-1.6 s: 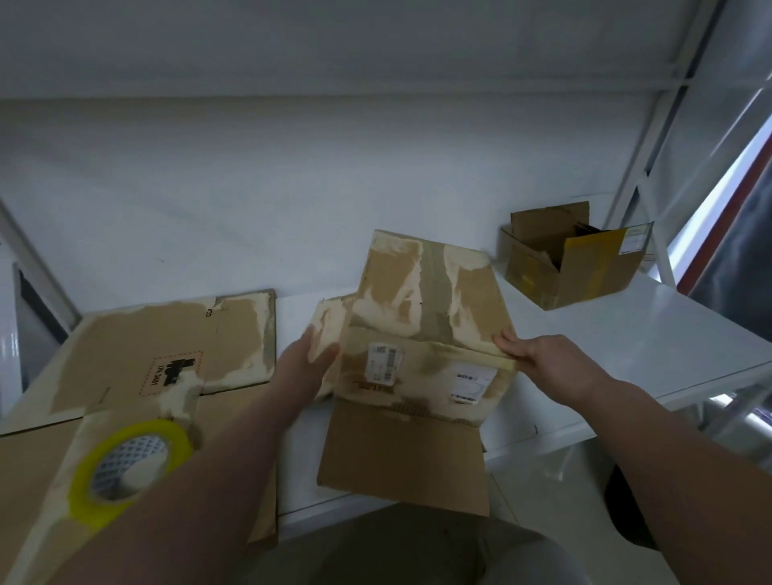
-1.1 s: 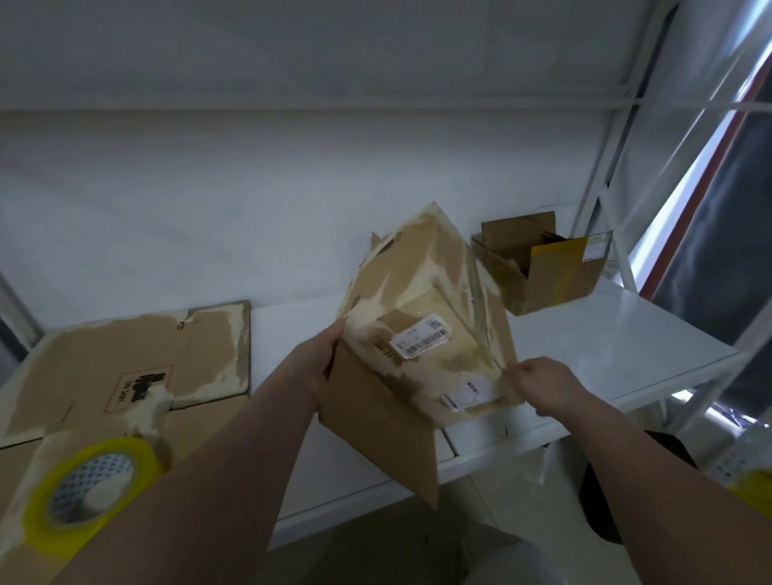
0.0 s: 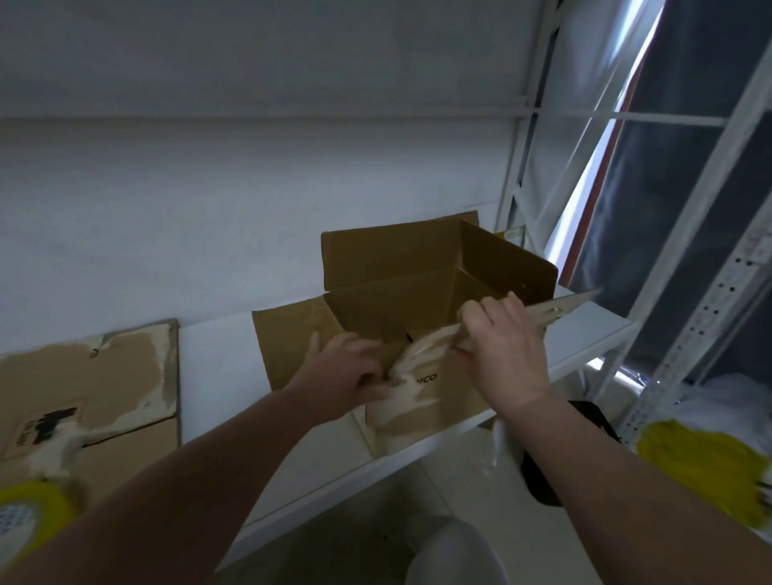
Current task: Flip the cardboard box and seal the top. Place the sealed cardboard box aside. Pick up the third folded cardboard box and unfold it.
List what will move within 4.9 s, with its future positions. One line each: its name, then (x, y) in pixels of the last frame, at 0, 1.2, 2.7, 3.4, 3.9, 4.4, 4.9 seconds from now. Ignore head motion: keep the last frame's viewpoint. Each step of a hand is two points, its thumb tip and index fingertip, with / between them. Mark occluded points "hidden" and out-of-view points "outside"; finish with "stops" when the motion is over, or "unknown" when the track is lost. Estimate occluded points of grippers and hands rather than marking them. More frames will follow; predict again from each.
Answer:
worn cardboard box with two white labels: (422, 332) (551, 264) (452, 289) stops
cardboard box with UN 3481 mark: (78, 422) (78, 422) (78, 422) (78, 422) outside outside outside
yellow tape roll: (24, 525) hidden outside (359, 387) (394, 393) (349, 421) (349, 421)
small pink cutter: hidden hidden (115, 513) (391, 391) (398, 395) (405, 399) (405, 399)
left hand: (392, 384)/(383, 378) (489, 274)/(482, 257) (66, 510)/(52, 479) (326, 399)/(317, 387) (173, 490)/(159, 463) (96, 464)/(101, 443) outside
right hand: (454, 345)/(460, 325) (529, 320)/(518, 289) (114, 521)/(132, 510) (389, 380)/(393, 407) (407, 394)/(442, 401) (243, 413)/(257, 395) (80, 395)/(133, 354)

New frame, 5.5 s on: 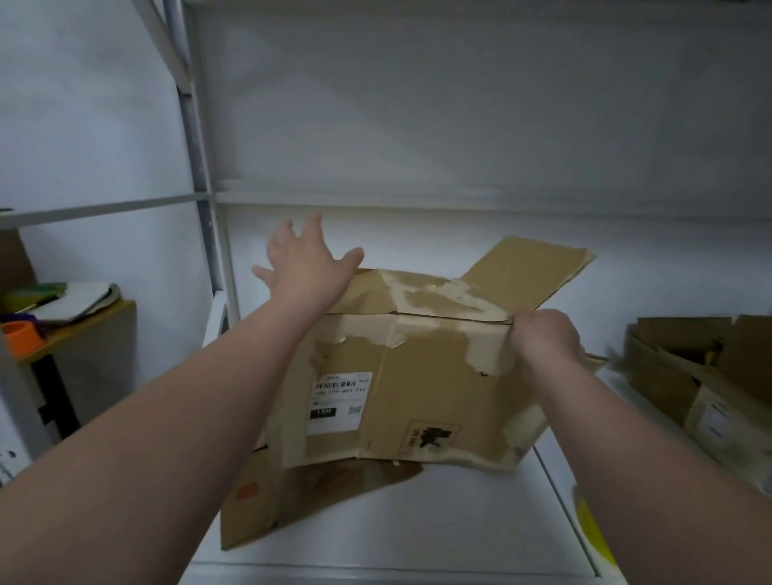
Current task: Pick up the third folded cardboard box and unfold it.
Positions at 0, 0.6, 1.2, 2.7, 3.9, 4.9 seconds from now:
cardboard box with UN 3481 mark: (410, 374) (455, 359) (458, 353) (431, 401) (413, 432) (420, 428)
left hand: (355, 246)/(319, 210) (354, 277)/(357, 294) (358, 248)/(365, 266) (374, 347)/(340, 299) (308, 339)/(335, 357) (349, 431)/(366, 349)
right hand: (532, 314)/(523, 332) (575, 310)/(575, 309) (598, 300)/(592, 305) (541, 352)/(532, 333) (513, 382)/(478, 373) (503, 379)/(495, 379)

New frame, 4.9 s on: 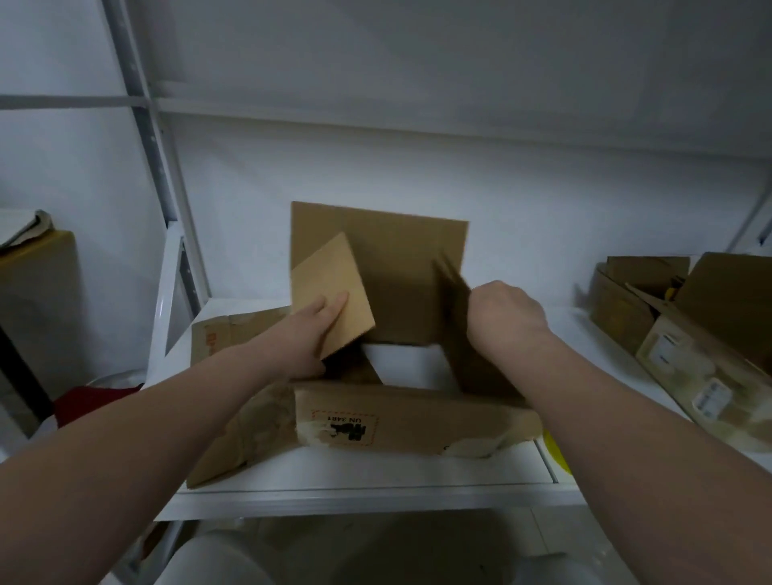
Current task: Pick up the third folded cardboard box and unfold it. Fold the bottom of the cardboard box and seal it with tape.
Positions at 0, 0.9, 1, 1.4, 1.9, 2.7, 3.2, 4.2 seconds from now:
cardboard box with UN 3481 mark: (398, 362) (401, 383) (402, 382) (407, 375) (396, 378) (396, 387) stops
yellow tape roll: (556, 451) (556, 451) (556, 451) (556, 451) (556, 451) (556, 451) (556, 451) (554, 316)
left hand: (328, 365)/(345, 282) (365, 346)/(352, 352) (378, 352)/(367, 364) (392, 354)/(398, 322) (395, 310)/(409, 245) (352, 325)/(350, 311) (461, 394)/(440, 341) (470, 419)/(437, 339)
right hand: (489, 311)/(480, 311) (408, 379)/(437, 379) (410, 367)/(439, 371) (415, 296)/(427, 335) (419, 373)/(426, 329) (463, 347)/(474, 330) (484, 347)/(485, 337) (531, 324)/(535, 308)

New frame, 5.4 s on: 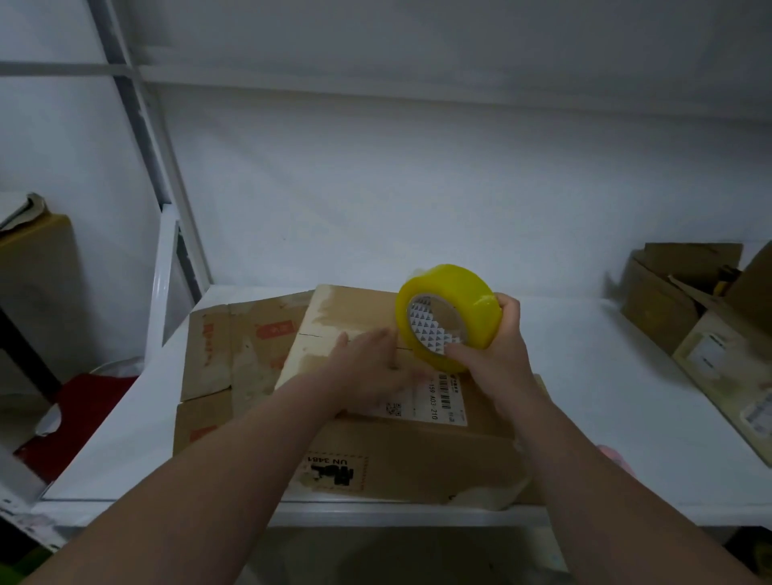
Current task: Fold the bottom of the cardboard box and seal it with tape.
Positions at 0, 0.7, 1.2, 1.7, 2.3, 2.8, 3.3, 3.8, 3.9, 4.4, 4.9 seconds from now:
yellow tape roll: (448, 318) (442, 310) (383, 298) (319, 292) (293, 294) (304, 294) (327, 298) (438, 305) (440, 304) (554, 316) (576, 323)
left hand: (431, 370)/(406, 331) (398, 270)/(391, 281) (311, 289)/(324, 306) (256, 313)/(269, 326) (295, 346)/(291, 362) (323, 356)/(335, 330) (351, 360)/(336, 320) (354, 358)/(343, 312) (375, 370)/(371, 316) (397, 373)/(384, 326) (459, 387)/(443, 340)
right hand: (439, 344)/(480, 297) (440, 339)/(471, 294) (416, 312)/(433, 274) (375, 303)/(384, 260) (360, 302)/(357, 249) (361, 301)/(362, 247) (368, 309)/(377, 271) (464, 314)/(469, 283) (464, 320)/(470, 285) (560, 310)/(541, 269) (585, 323)/(570, 276)

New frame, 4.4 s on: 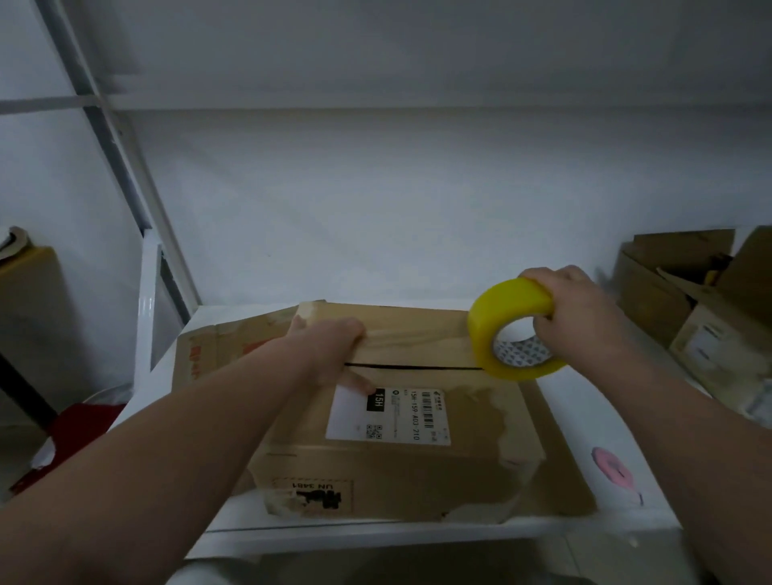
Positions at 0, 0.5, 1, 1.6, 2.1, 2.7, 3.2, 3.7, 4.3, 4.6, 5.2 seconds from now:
cardboard box with UN 3481 mark: (396, 408) (399, 408) (399, 406) (401, 405) (381, 403) (374, 361) (385, 374) (374, 373) (386, 365) stops
yellow tape roll: (519, 328) (527, 333) (558, 387) (553, 401) (557, 417) (442, 453) (364, 447) (370, 448) (369, 437) (361, 468) (388, 454)
left hand: (377, 389)/(364, 341) (441, 400)/(425, 351) (442, 397)/(434, 336) (389, 372)/(309, 330) (549, 444)/(489, 356) (387, 416)/(436, 368) (323, 380)/(371, 347) (394, 408)/(383, 398) (383, 415)/(388, 403) (380, 426)/(381, 417) (405, 411)/(364, 398)
right hand: (539, 314)/(518, 273) (566, 326)/(547, 279) (583, 376)/(557, 333) (573, 388)/(560, 348) (571, 402)/(570, 374) (430, 462)/(453, 414) (358, 454)/(370, 433) (397, 379)/(415, 381) (368, 368)/(369, 330) (367, 377)/(371, 328) (521, 376)/(516, 373)

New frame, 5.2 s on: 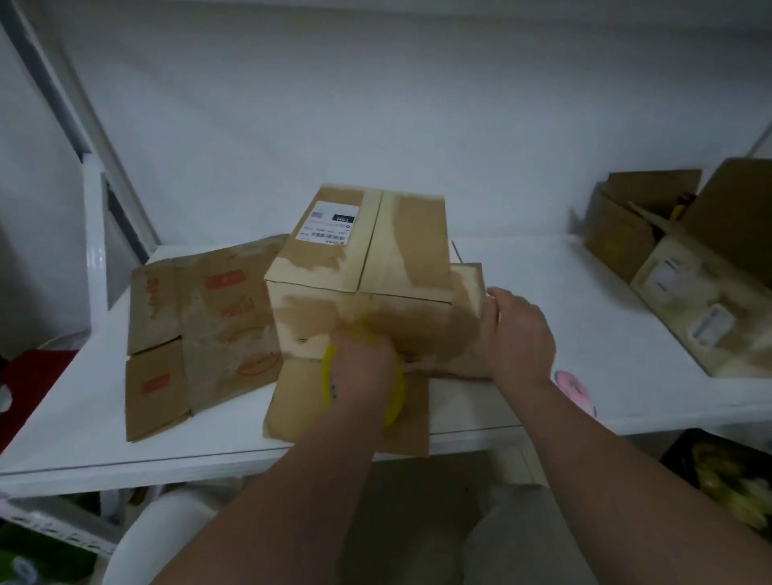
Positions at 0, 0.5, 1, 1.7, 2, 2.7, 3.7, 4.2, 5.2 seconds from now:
yellow tape roll: (362, 378) (364, 376) (346, 385) (341, 393) (337, 394) (338, 391) (335, 389) (325, 409) (355, 314)
small pink cutter: (573, 388) (516, 367) (449, 342) (342, 317) (340, 317) (348, 323) hidden hidden hidden
left hand: (378, 337)/(337, 327) (374, 334)/(330, 332) (364, 337)/(349, 330) (358, 339)/(358, 339) (354, 333)/(358, 334) (355, 334)/(356, 338) (352, 337)/(357, 337) (347, 354)/(342, 352) (310, 304)/(311, 304)
right hand: (493, 299)/(488, 298) (561, 387)/(553, 374) (437, 333)/(444, 327) (344, 313)/(344, 316) (338, 315)/(346, 315) (348, 318)/(358, 319) (336, 310)/(358, 270) (354, 316)/(364, 270) (360, 362)/(385, 299)

